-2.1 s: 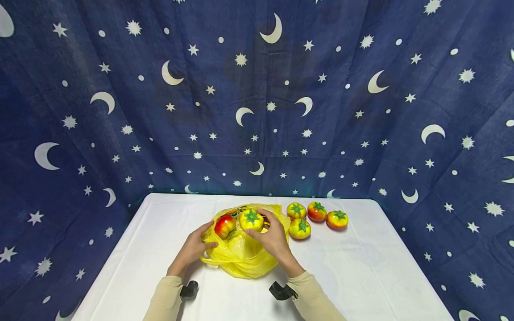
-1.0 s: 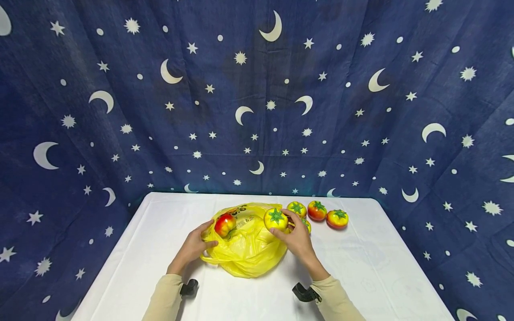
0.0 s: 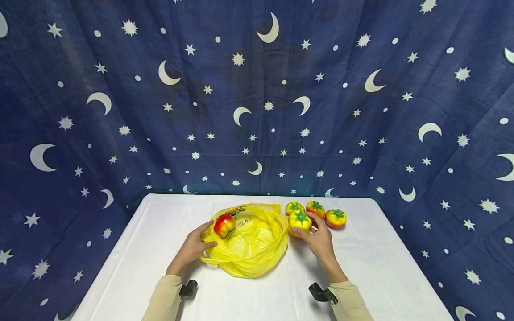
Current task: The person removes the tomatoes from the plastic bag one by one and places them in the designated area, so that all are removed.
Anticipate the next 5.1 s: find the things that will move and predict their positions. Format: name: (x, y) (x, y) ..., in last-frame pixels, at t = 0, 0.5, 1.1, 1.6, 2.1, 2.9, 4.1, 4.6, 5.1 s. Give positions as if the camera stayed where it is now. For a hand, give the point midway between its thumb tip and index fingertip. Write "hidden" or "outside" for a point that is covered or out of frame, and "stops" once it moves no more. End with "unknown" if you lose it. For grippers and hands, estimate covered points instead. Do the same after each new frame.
yellow tomato with green top: (300, 221) (308, 224) (317, 224) (320, 225) stops
right hand: (303, 222) (312, 223) (320, 224) (325, 226) (326, 227) (325, 227) (316, 215) (297, 217) (280, 220)

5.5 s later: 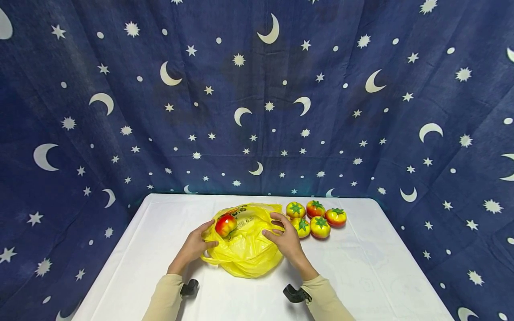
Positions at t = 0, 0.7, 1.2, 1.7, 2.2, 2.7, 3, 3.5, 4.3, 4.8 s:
right hand: (268, 224) (250, 224) (239, 222) (232, 220) (229, 222) (231, 223) (231, 223) (231, 221) (233, 218) (235, 222)

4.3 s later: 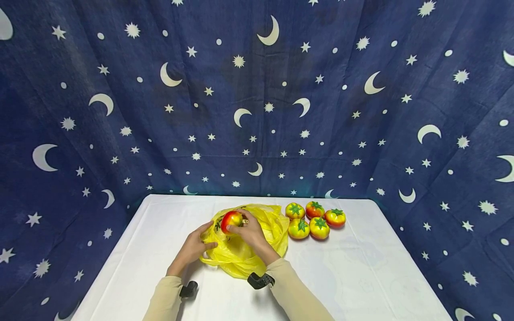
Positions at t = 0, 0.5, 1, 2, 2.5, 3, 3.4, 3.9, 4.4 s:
red and yellow tomato: (232, 223) (233, 224) (241, 226) (263, 225) (272, 225) (282, 228) (290, 229) (296, 229) (304, 227)
right hand: (232, 219) (235, 223) (242, 223) (264, 222) (273, 222) (283, 226) (290, 227) (296, 227) (306, 224)

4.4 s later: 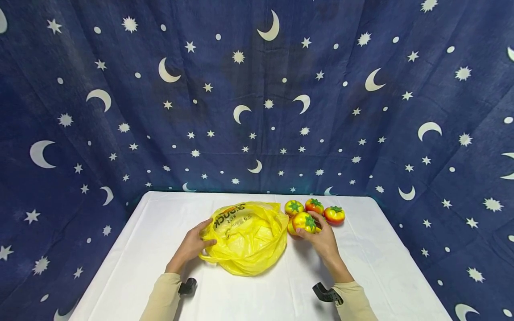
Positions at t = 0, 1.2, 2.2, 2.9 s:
red and yellow tomato: (304, 225) (330, 223) (342, 230) (340, 233)
right hand: (306, 222) (332, 221) (345, 227) (344, 230)

